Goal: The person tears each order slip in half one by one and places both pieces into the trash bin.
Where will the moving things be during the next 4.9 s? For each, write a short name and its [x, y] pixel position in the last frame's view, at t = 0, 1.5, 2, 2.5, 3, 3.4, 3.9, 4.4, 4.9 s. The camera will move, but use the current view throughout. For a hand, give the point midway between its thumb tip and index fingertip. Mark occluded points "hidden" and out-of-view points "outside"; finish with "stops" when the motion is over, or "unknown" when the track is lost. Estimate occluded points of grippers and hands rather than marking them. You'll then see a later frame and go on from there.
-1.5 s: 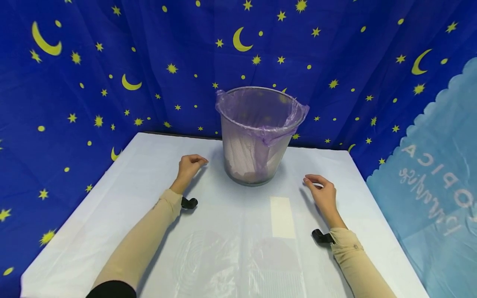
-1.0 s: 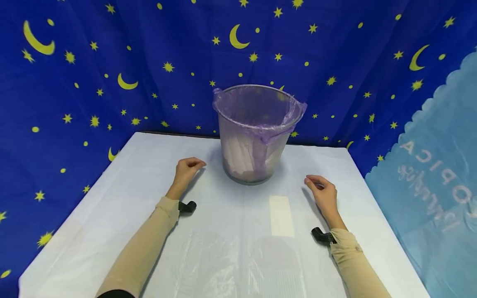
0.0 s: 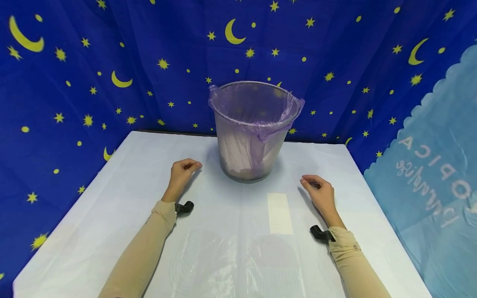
left hand: [199, 165] [199, 166] [204, 168] [214, 174] [225, 181] [234, 188] [246, 198] [246, 199] [250, 201]
right hand: [301, 179] [299, 180] [293, 182] [284, 187] [278, 191] [277, 193] [276, 197] [275, 200] [271, 198]

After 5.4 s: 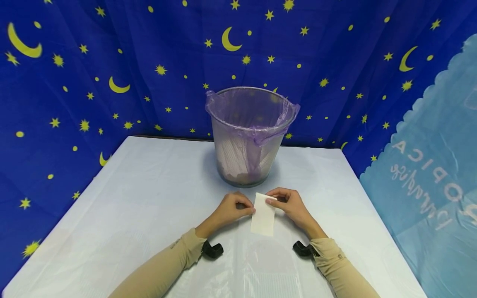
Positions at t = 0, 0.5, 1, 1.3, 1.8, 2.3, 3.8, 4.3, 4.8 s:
white paper order slip: [263, 214] [259, 208] [255, 210] [254, 212] [254, 218] [252, 220] [250, 201] [251, 191] [251, 180]
left hand: [253, 211] [249, 203] [248, 201] [249, 202] [250, 206] [251, 208] [250, 190] [251, 180] [252, 169]
right hand: [265, 199] [263, 202] [260, 212] [258, 212] [257, 209] [254, 210] [251, 192] [253, 181] [254, 171]

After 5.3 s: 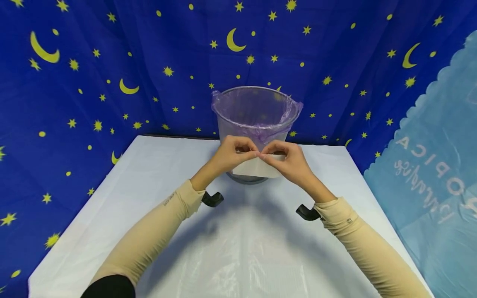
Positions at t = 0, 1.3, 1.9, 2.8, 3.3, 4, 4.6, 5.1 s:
white paper order slip: [258, 166] [259, 128] [261, 104] [260, 84] [260, 79] [261, 80] [262, 84] [262, 87]
left hand: [257, 154] [259, 112] [261, 86] [259, 66] [260, 62] [262, 64] [260, 77] [257, 80]
right hand: [259, 155] [262, 114] [263, 88] [261, 66] [263, 60] [264, 62] [263, 66] [267, 55]

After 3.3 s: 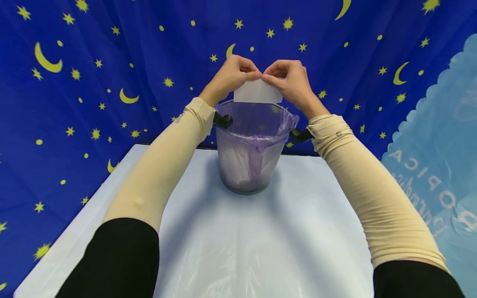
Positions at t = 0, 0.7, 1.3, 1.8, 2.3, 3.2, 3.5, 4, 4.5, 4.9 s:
white paper order slip: [258, 91] [258, 92] [260, 96] [260, 99] [241, 99] hidden hidden hidden hidden hidden
left hand: [258, 75] [260, 78] [258, 89] [255, 92] [245, 87] [217, 83] [200, 84] [200, 101] [201, 120] [201, 134]
right hand: [261, 74] [262, 75] [261, 79] [265, 69] [279, 75] [296, 85] [306, 94] [305, 112] [302, 133] [301, 147]

